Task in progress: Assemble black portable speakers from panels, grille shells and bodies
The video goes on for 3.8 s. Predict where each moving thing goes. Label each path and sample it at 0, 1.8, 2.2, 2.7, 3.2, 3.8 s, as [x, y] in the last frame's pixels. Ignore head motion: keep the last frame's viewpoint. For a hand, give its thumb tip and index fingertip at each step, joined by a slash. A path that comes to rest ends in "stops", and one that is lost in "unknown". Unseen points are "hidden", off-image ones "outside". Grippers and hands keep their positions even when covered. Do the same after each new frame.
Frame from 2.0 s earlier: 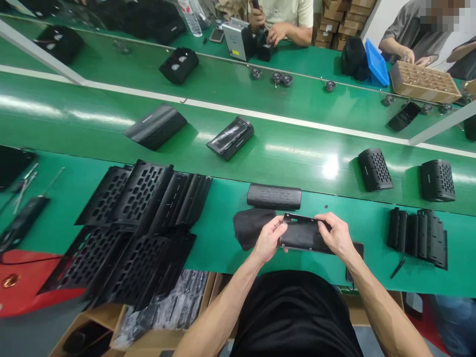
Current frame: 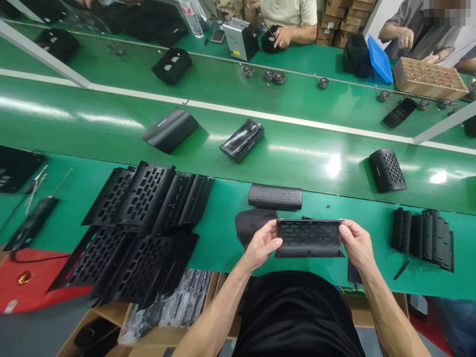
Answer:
black speaker body with logo: [242, 140] [281, 133] [312, 263] [269, 319] [238, 318] hidden
black perforated grille shell: [309, 238] [240, 226] [294, 217] [305, 238] hidden hidden
left hand: [282, 240]/[285, 222] [221, 217]/[263, 219] [273, 199]/[309, 201] [289, 212]/[323, 200] [282, 203]/[309, 189] [280, 196]/[295, 162]
right hand: [339, 225]/[337, 225] [334, 144]/[308, 155] [349, 216]/[351, 186] [328, 230]/[343, 187] [326, 239]/[348, 187] [331, 244]/[371, 215]

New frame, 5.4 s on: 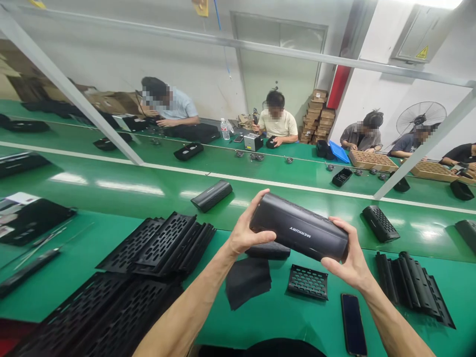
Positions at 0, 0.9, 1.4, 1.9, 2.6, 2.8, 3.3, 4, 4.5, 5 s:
black speaker body with logo: [300, 228] [309, 241] [308, 241] [308, 252] [306, 270] [309, 273] [318, 254] [327, 235] [325, 215] [322, 206]
black perforated grille shell: hidden hidden hidden hidden [303, 286] [308, 279] [318, 259] [327, 237] [325, 222] [327, 207]
black mesh fabric sheet: hidden hidden hidden hidden hidden hidden hidden hidden [263, 255] [249, 275]
left hand: [275, 235]/[267, 190] [301, 276]/[289, 217] [283, 258]/[280, 221] [284, 269]/[283, 229] [288, 270]/[284, 246] [288, 273]/[288, 251] [296, 267]/[290, 243] [303, 245]/[301, 242] [306, 234]/[295, 221] [256, 287]/[254, 295]
right hand: [322, 257]/[333, 222] [324, 260]/[318, 220] [333, 266]/[341, 232] [332, 283]/[339, 242] [335, 283]/[334, 266] [337, 281]/[335, 271] [345, 282]/[341, 269] [345, 270]/[344, 259] [339, 232]/[337, 231] [337, 219]/[344, 221]

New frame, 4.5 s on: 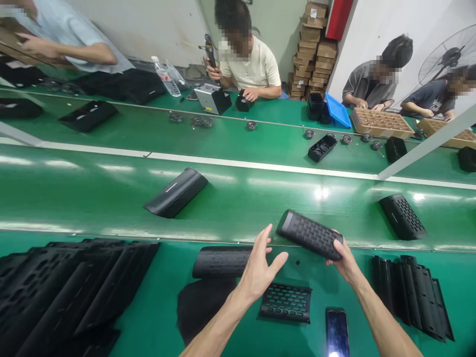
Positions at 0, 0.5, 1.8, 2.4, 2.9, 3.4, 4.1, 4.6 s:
black speaker body with logo: [310, 235] [310, 205] [322, 215] stops
black perforated grille shell: [311, 236] [318, 200] [324, 217] stops
black perforated grille shell: [286, 302] [286, 302] [283, 298] [287, 312] [280, 331] [279, 337] [279, 344] [278, 345]
black mesh fabric sheet: [207, 307] [208, 301] [276, 307] [284, 318] [273, 351] outside outside outside
left hand: [281, 254]/[270, 228] [225, 304]/[222, 313] [253, 302]/[255, 299] [266, 293]/[265, 295] [255, 321]/[253, 301] [248, 328]/[251, 305] [243, 355]/[251, 306] outside/[251, 306]
right hand: [332, 240]/[330, 231] [331, 213]/[339, 213] [303, 289]/[307, 292] [306, 290]/[310, 286] [309, 305]/[309, 294] [311, 312]/[311, 296] [314, 320]/[316, 295] [315, 319]/[316, 293]

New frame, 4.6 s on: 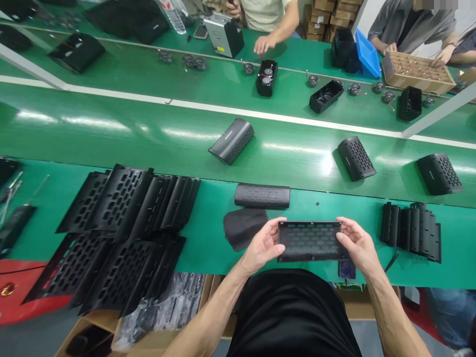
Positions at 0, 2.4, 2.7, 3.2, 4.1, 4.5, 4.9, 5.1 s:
black speaker body with logo: [231, 141] [214, 125] [285, 158] [279, 246] [248, 238] [297, 232] [278, 298] [296, 280]
black perforated grille shell: [310, 241] [217, 210] [242, 203] [280, 233] [240, 187] hidden hidden hidden
black mesh fabric sheet: [310, 242] [217, 210] [242, 203] hidden hidden hidden hidden hidden
left hand: [285, 247]/[286, 220] [187, 221]/[226, 200] [216, 203]/[259, 187] [266, 226]/[296, 194] [253, 210]/[270, 188] [243, 223]/[243, 136] [248, 229]/[255, 155] [254, 221]/[278, 172]
right hand: [336, 232]/[336, 220] [244, 126]/[244, 139] [309, 155]/[304, 157] [305, 225]/[311, 172] [300, 240]/[342, 199] [324, 244]/[358, 205] [349, 255]/[388, 193] [327, 258]/[374, 196]

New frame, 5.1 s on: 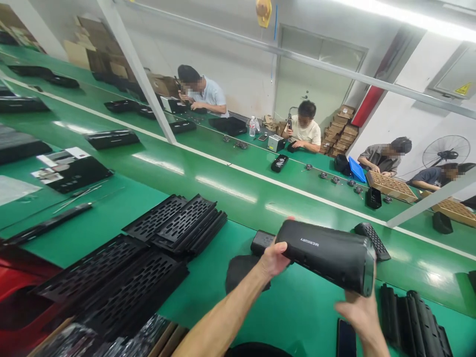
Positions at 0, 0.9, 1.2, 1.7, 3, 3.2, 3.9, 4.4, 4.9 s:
black speaker body with logo: [326, 256] [315, 274] [313, 280] [311, 287] [302, 299] [304, 302] [309, 312] [312, 313] [316, 306]
black perforated grille shell: hidden hidden hidden hidden hidden hidden [306, 332] [312, 317] [316, 306]
left hand: [290, 247]/[302, 223] [294, 274]/[292, 243] [294, 282]/[290, 248] [289, 288]/[287, 248] [283, 297]/[280, 266] [287, 298]/[282, 268] [286, 310]/[281, 279] [292, 313]/[288, 277] [288, 300]/[293, 295]
right hand: [333, 288]/[360, 246] [340, 293]/[346, 261] [335, 298]/[341, 270] [338, 314]/[342, 276] [327, 322]/[332, 288] [328, 314]/[332, 291] [336, 321]/[336, 292] [342, 311]/[338, 296] [354, 328]/[354, 300]

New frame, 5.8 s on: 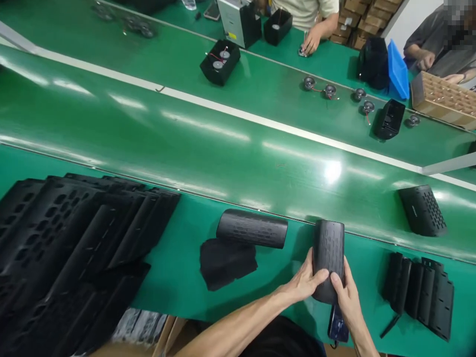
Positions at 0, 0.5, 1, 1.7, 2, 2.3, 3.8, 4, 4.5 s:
black speaker body with logo: [328, 260] [330, 260] [326, 329] [318, 338] [320, 340] [319, 329] [341, 192] [341, 191] [349, 199]
black perforated grille shell: [328, 260] [330, 260] [315, 329] [302, 339] [318, 339] [323, 330] [342, 190] [343, 189] [351, 199]
left hand: [329, 271]/[325, 248] [324, 271]/[315, 250] [327, 289]/[322, 247] [322, 297]/[313, 261] [318, 282]/[314, 244] [328, 286]/[315, 251] [310, 264]/[305, 252] [303, 273]/[299, 268] [320, 281]/[313, 277]

